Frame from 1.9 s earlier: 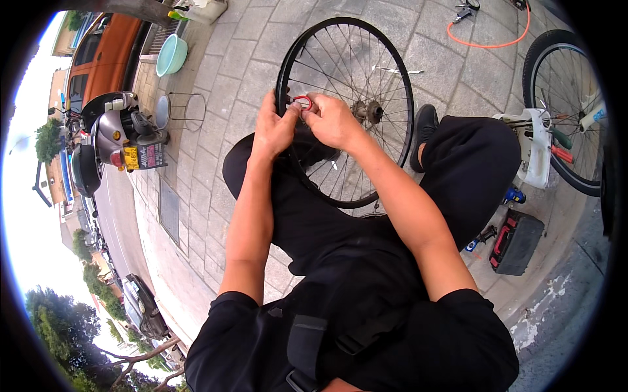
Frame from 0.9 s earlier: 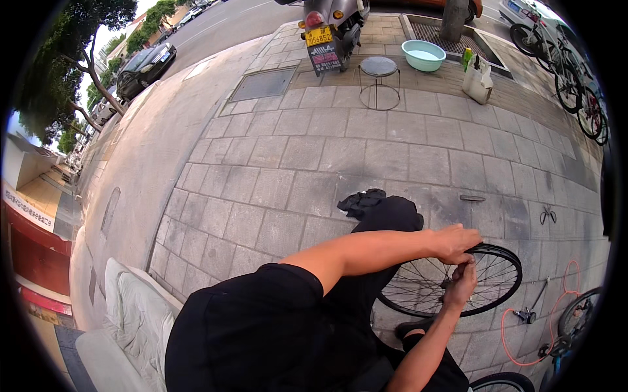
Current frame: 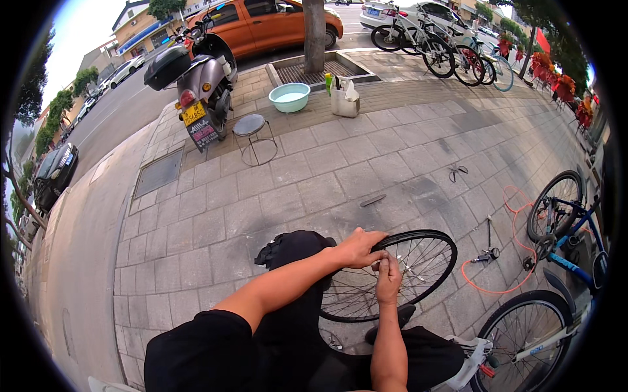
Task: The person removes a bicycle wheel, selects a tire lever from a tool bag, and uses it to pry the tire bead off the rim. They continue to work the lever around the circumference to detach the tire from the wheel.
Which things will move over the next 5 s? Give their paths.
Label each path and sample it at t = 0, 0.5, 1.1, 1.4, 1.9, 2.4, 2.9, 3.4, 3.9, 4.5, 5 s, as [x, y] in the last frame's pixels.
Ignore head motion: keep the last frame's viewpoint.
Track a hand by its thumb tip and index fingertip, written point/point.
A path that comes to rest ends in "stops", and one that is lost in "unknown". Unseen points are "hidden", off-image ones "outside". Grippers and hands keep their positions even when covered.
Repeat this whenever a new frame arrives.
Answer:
black spoked bicycle wheel without tire: [387, 276] [396, 276] [394, 279] [399, 280] [395, 278] [394, 282] [393, 278] [393, 278] [394, 279] [394, 279] [399, 282]
left hand: [384, 254]/[386, 237] [386, 250]/[385, 233] [380, 243]/[376, 236] [384, 250]/[379, 238] [382, 246]/[375, 236] [386, 251]/[380, 243] [388, 245]/[374, 238] [386, 245]/[375, 239] [390, 244]/[377, 238] [394, 246]/[385, 239] [390, 251]/[386, 239]
right hand: [385, 258]/[382, 253] [387, 254]/[380, 252] [373, 256]/[382, 249] [372, 255]/[377, 252] [373, 258]/[381, 253] [372, 253]/[370, 259] [377, 255]/[386, 248] [375, 257]/[380, 252] [379, 258]/[389, 249] [383, 259]/[392, 249] [388, 251]/[378, 255]

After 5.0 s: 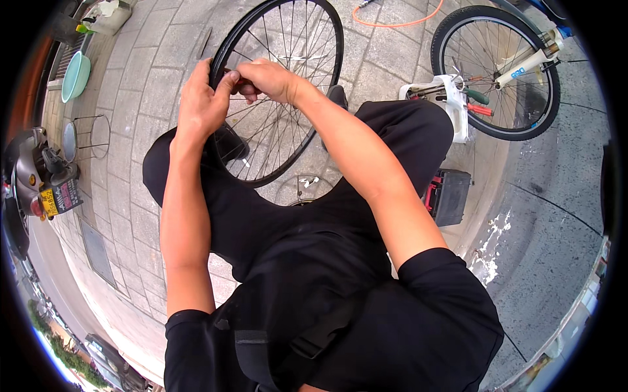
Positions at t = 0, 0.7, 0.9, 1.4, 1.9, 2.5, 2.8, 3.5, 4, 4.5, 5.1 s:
black spoked bicycle wheel without tire: [283, 88] [277, 86] [272, 89] [272, 91] [272, 89] [288, 94] [291, 96] [287, 89] [285, 92] [283, 92] [269, 93]
small red spoke wrench: [233, 75] [228, 73] [227, 66] [222, 93] [223, 91] hidden hidden hidden hidden hidden hidden
left hand: [233, 73]/[220, 66] [226, 95]/[211, 73] [226, 100]/[212, 74] [224, 111]/[212, 79] [218, 91]/[207, 89] [243, 98]/[229, 81] [240, 105]/[226, 87] [244, 98]/[229, 91] [250, 90]/[234, 83] [247, 90]/[233, 82] [242, 84]/[223, 77]
right hand: [236, 73]/[232, 87] [233, 63]/[229, 73] [235, 64]/[235, 69] [229, 89]/[225, 91] [228, 90]/[221, 94] [242, 90]/[240, 96] [242, 96]/[243, 99] [249, 86]/[249, 91] [255, 86]/[252, 88] [258, 80]/[255, 87] [244, 73]/[245, 78]

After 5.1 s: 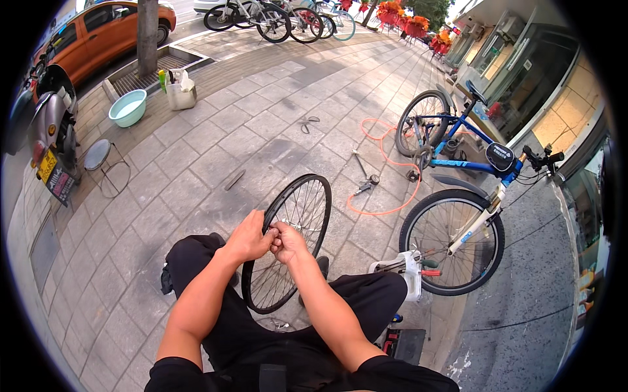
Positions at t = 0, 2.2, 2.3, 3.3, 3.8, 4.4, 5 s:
black spoked bicycle wheel without tire: [287, 243] [285, 240] [284, 239] [299, 244] [296, 237] stops
left hand: [273, 230]/[262, 219] [248, 231]/[242, 213] [249, 230]/[242, 213] [266, 237]/[263, 217] [254, 226]/[250, 207] [254, 219]/[244, 210] [256, 223]/[256, 209]
right hand: [272, 223]/[272, 227] [255, 227]/[251, 224] [255, 227]/[251, 223] [267, 228]/[266, 231] [265, 224]/[253, 223] [253, 219]/[248, 232] [255, 216]/[253, 229]

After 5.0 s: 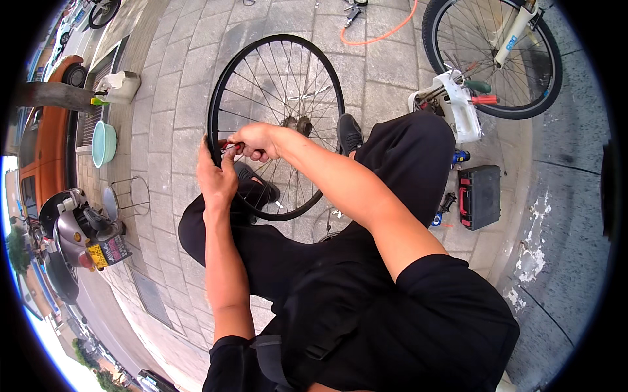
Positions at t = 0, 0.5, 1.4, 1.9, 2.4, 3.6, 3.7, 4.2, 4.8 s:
black spoked bicycle wheel without tire: [285, 123] [280, 128] [277, 131] [276, 134] [277, 134] [277, 137] [275, 138] [272, 135] [268, 144]
left hand: [229, 149]/[219, 137] [224, 145]/[205, 139] [228, 152]/[217, 145] [228, 153]/[214, 144] [228, 151]/[212, 146] [229, 154]/[213, 147] [228, 159]/[210, 147] [235, 168]/[218, 151] [230, 174]/[211, 151]
right hand: [230, 138]/[236, 153] [228, 142]/[231, 154] [229, 143]/[225, 151] [231, 142]/[229, 148] [235, 138]/[231, 151] [234, 144]/[234, 150] [233, 141]/[233, 147] [231, 136]/[235, 133] [239, 149]/[242, 144]

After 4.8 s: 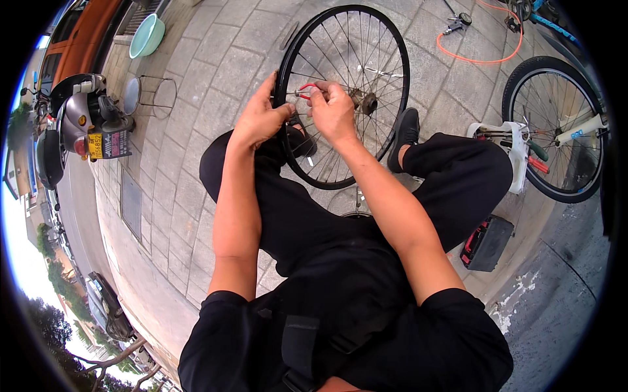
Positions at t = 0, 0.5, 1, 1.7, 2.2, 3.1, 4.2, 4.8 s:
black spoked bicycle wheel without tire: [349, 97] [350, 96] [352, 99] [368, 99] [367, 100] [361, 100] [354, 101] [347, 98]
left hand: [297, 108]/[282, 76] [292, 102]/[279, 75] [293, 102]/[279, 74] [301, 101]/[291, 69] [304, 89]/[291, 67] [304, 99]/[289, 72] [309, 89]/[293, 75] [304, 96]/[290, 81]
right hand: [314, 88]/[316, 85] [305, 91]/[299, 89] [302, 89]/[295, 88] [303, 85]/[301, 89] [314, 79]/[303, 90] [303, 85]/[303, 90] [316, 88]/[310, 92] [311, 78]/[305, 80]

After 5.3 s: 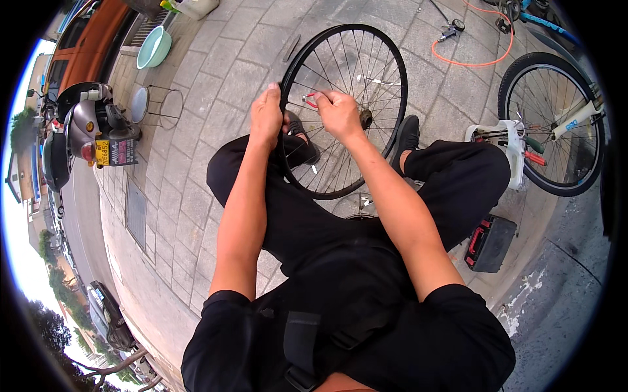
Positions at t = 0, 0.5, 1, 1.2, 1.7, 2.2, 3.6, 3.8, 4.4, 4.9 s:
small red spoke wrench: [311, 100] [298, 103] [301, 107] [317, 102] hidden hidden hidden hidden hidden hidden
left hand: [273, 84]/[286, 100] [275, 80]/[285, 99] [284, 86]/[289, 99] [302, 86]/[296, 82] [309, 104]/[293, 84] [317, 101]/[298, 86] [324, 98]/[309, 86] [322, 100]/[310, 87] [317, 99]/[302, 88] [322, 95]/[304, 80]
right hand: [318, 94]/[314, 97] [306, 100]/[299, 99] [312, 100]/[301, 101] [318, 93]/[310, 97] [317, 97]/[314, 104] [324, 95]/[316, 100] [332, 89]/[330, 95] [330, 90]/[330, 97] [326, 97]/[320, 102] [332, 90]/[322, 96]

